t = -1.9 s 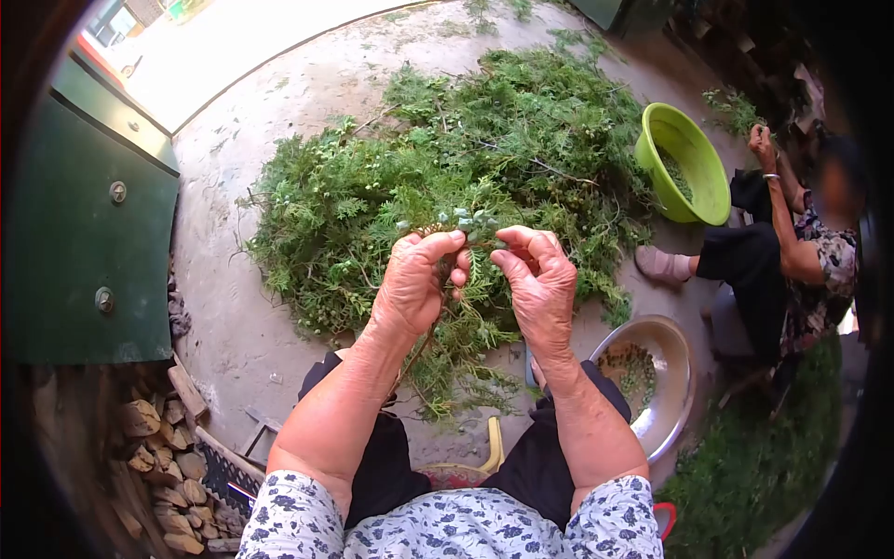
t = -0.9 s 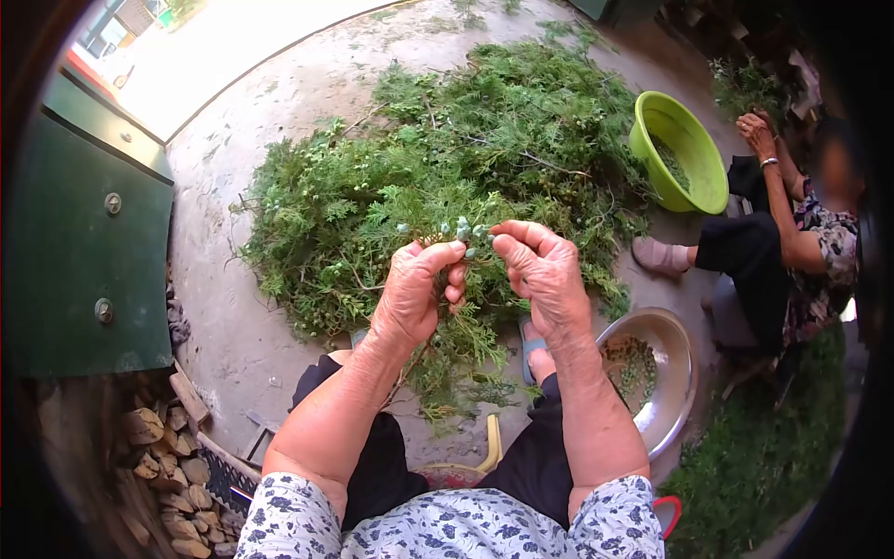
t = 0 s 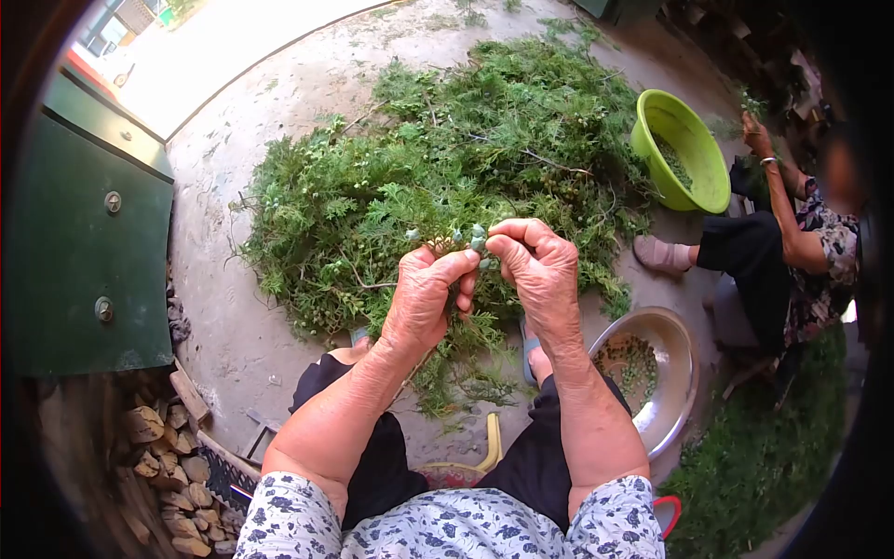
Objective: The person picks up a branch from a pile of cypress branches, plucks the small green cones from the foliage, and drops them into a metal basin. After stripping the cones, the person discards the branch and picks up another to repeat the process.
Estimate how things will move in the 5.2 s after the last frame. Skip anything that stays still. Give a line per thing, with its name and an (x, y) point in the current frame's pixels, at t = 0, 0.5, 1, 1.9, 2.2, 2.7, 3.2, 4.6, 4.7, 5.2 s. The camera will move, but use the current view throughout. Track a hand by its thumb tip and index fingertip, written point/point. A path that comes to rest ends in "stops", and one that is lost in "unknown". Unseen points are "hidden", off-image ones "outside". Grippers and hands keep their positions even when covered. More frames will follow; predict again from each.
leafy cypress branch: (450, 293) (443, 295) (443, 297) (448, 286) (441, 286) (446, 286) (450, 287) (459, 294) (450, 293) (430, 319)
handful of small green cones: hidden hidden hidden hidden hidden hidden (559, 263) (592, 261) (627, 273) hidden
left hand: (474, 252)/(471, 265) (466, 246)/(468, 261) (467, 249)/(469, 262) (478, 270)/(475, 284) (476, 261)/(475, 276) (475, 258)/(475, 262) (481, 265)/(482, 271) (487, 263)/(489, 281) (471, 248)/(480, 263) (383, 216)/(414, 257)
right hand: (490, 246)/(494, 229) (521, 231)/(516, 229) (530, 221)/(524, 224) (571, 206)/(565, 208) (503, 243)/(498, 235) (509, 232)/(492, 233) (567, 217)/(548, 235) (602, 216)/(586, 211) (634, 236)/(621, 229) (659, 391)/(659, 381)

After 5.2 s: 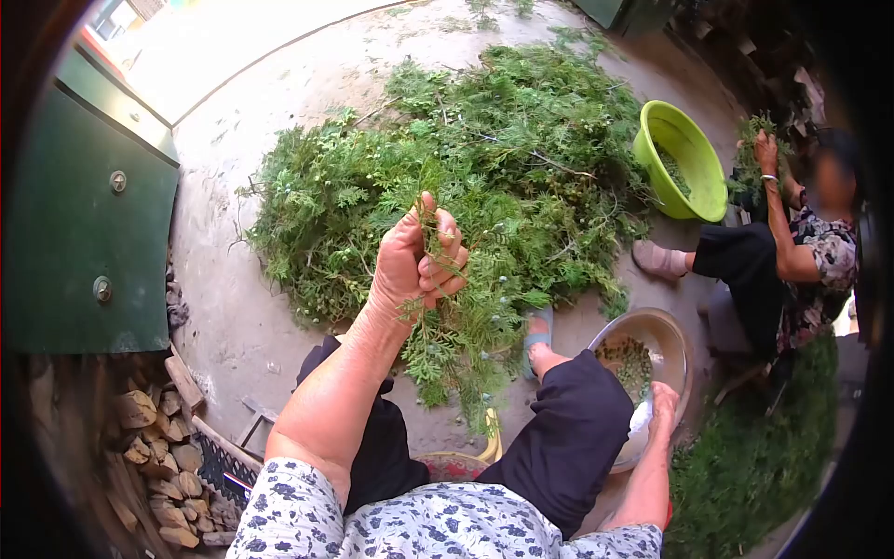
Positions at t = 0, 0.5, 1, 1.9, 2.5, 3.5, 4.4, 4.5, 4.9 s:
leafy cypress branch: (454, 293) (459, 292) (452, 291) (427, 282) (429, 281) (444, 276) (467, 285) (472, 284) (464, 276)
left hand: (413, 196)/(443, 234) (424, 195)/(446, 244) (432, 203)/(459, 251) (371, 178)/(391, 191) (366, 176)/(380, 190) (428, 202)/(435, 209) (483, 282)/(491, 267) (488, 299)/(494, 279) (492, 265)/(487, 257)
right hand: (654, 388)/(655, 379) (590, 265)/(577, 249) (491, 270)/(489, 247) (497, 302)/(487, 306) (473, 308)/(464, 315) (560, 237)/(547, 235) (515, 258)/(519, 271) (509, 252)/(513, 269) (522, 235)/(521, 239)

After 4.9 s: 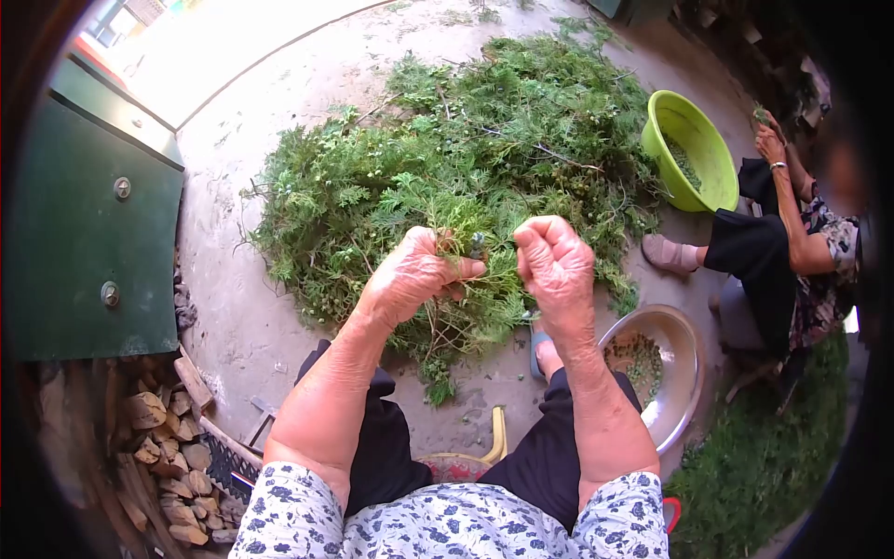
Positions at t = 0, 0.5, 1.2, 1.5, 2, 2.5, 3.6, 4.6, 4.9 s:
leafy cypress branch: (458, 279) (459, 282) (465, 277) (462, 283) (439, 275) (439, 270) (435, 478) (468, 441) (461, 433)
left hand: (487, 268)/(482, 259) (486, 268)/(482, 270) (488, 259)/(479, 264) (495, 270)/(481, 271) (414, 202)/(416, 202) (367, 207)/(373, 198) (441, 452)/(448, 449) (408, 394)/(422, 388) (405, 397)/(416, 393)
right hand: (519, 235)/(518, 240) (474, 251)/(486, 249) (537, 223)/(522, 232) (489, 254)/(490, 253) (648, 271)/(639, 260) (674, 386)/(672, 379) (482, 464)/(481, 463) (576, 428)/(571, 405) (552, 422)/(553, 401)

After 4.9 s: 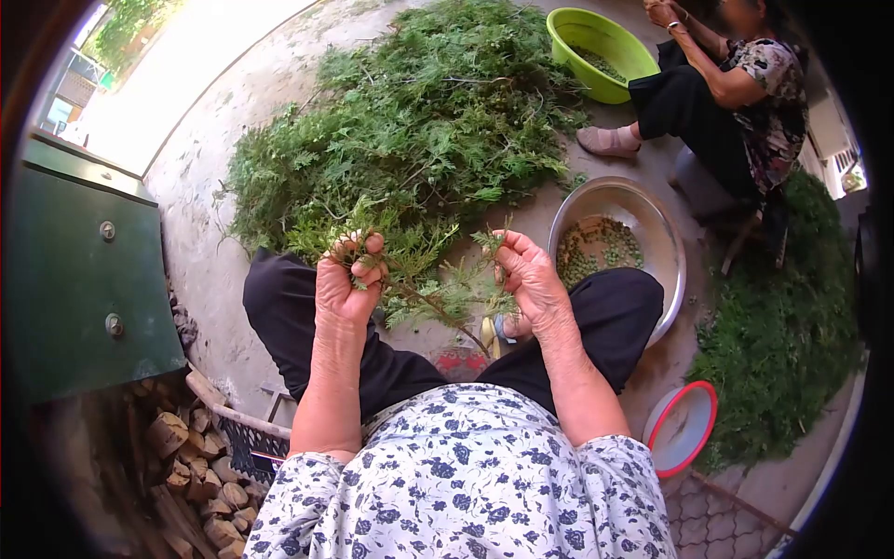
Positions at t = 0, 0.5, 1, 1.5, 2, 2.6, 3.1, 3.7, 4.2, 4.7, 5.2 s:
leafy cypress branch: (412, 273) (425, 272) (437, 277) (419, 266) (413, 260) (481, 223) (478, 207) (441, 206) (478, 238) (478, 264) (471, 263)
left hand: (350, 239)/(358, 234) (401, 242)/(405, 242) (403, 243)/(414, 245) (361, 223)/(369, 215) (345, 206)/(353, 200) (367, 212)/(375, 208) (455, 237)/(461, 239) (447, 202)/(442, 196) (465, 219)/(471, 218) (482, 253)/(487, 246) (478, 256)/(482, 249)
right hand: (499, 251)/(495, 236) (478, 260)/(473, 241) (522, 234)/(514, 242) (644, 240)/(650, 227) (472, 308)/(476, 291) (517, 251)/(505, 254) (508, 259)/(497, 260) (476, 273)/(463, 280) (489, 268)/(490, 267) (488, 242)/(496, 239) (539, 227)/(534, 222)

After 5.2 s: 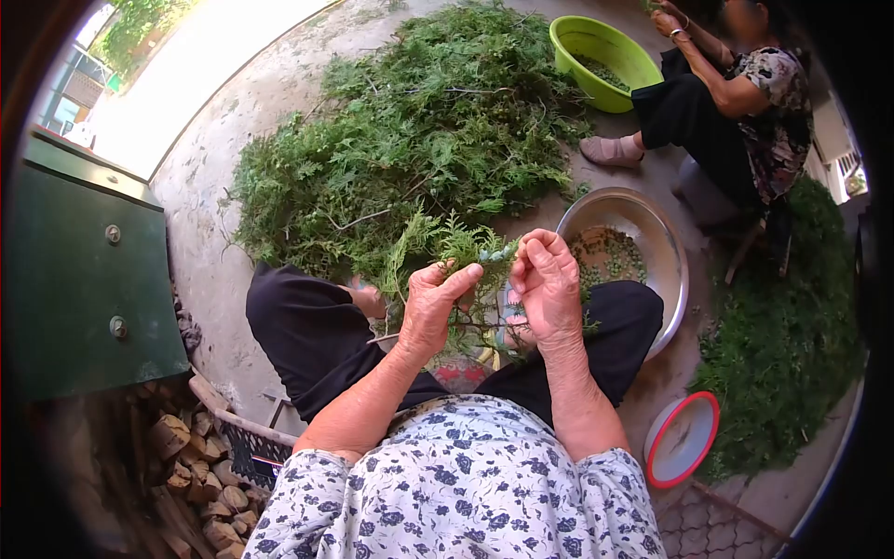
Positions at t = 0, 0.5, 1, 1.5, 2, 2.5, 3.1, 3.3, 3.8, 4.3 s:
left hand: (476, 272)/(479, 265) (474, 271)/(475, 266) (475, 276)/(476, 265) (475, 280)/(476, 268) (462, 273)/(459, 264) (481, 282)/(478, 266) (475, 276)/(473, 262) (475, 279)/(471, 265) (454, 274)/(454, 273) (465, 276)/(463, 269)
right hand: (536, 244)/(531, 239) (491, 271)/(493, 264) (518, 258)/(515, 248) (510, 253)/(506, 254) (504, 250)/(494, 249) (494, 259)/(495, 253) (490, 278)/(490, 263) (484, 274)/(492, 267) (513, 252)/(502, 261) (534, 241)/(536, 247)

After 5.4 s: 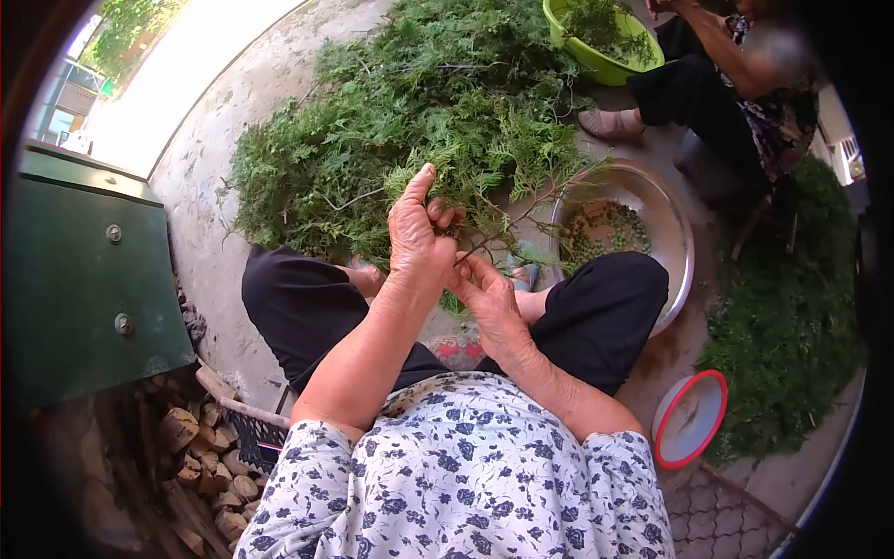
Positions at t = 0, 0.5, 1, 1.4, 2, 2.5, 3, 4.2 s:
leafy cypress branch: (510, 196) (518, 192) (494, 194) (466, 212) (460, 214) (502, 200) (402, 252) (386, 265)
left hand: (428, 167)/(424, 180) (375, 183)/(388, 182) (431, 251)/(437, 239) (404, 224)/(413, 215) (364, 225)/(359, 211) (390, 242)/(372, 217) (445, 273)/(440, 245) (400, 271)/(426, 266)
right hand: (449, 276)/(448, 264) (507, 218)/(496, 222) (522, 225)/(510, 224) (496, 261)/(485, 262) (503, 257)/(495, 258) (495, 250)/(489, 253) (429, 289)/(428, 274) (448, 224)/(446, 215)

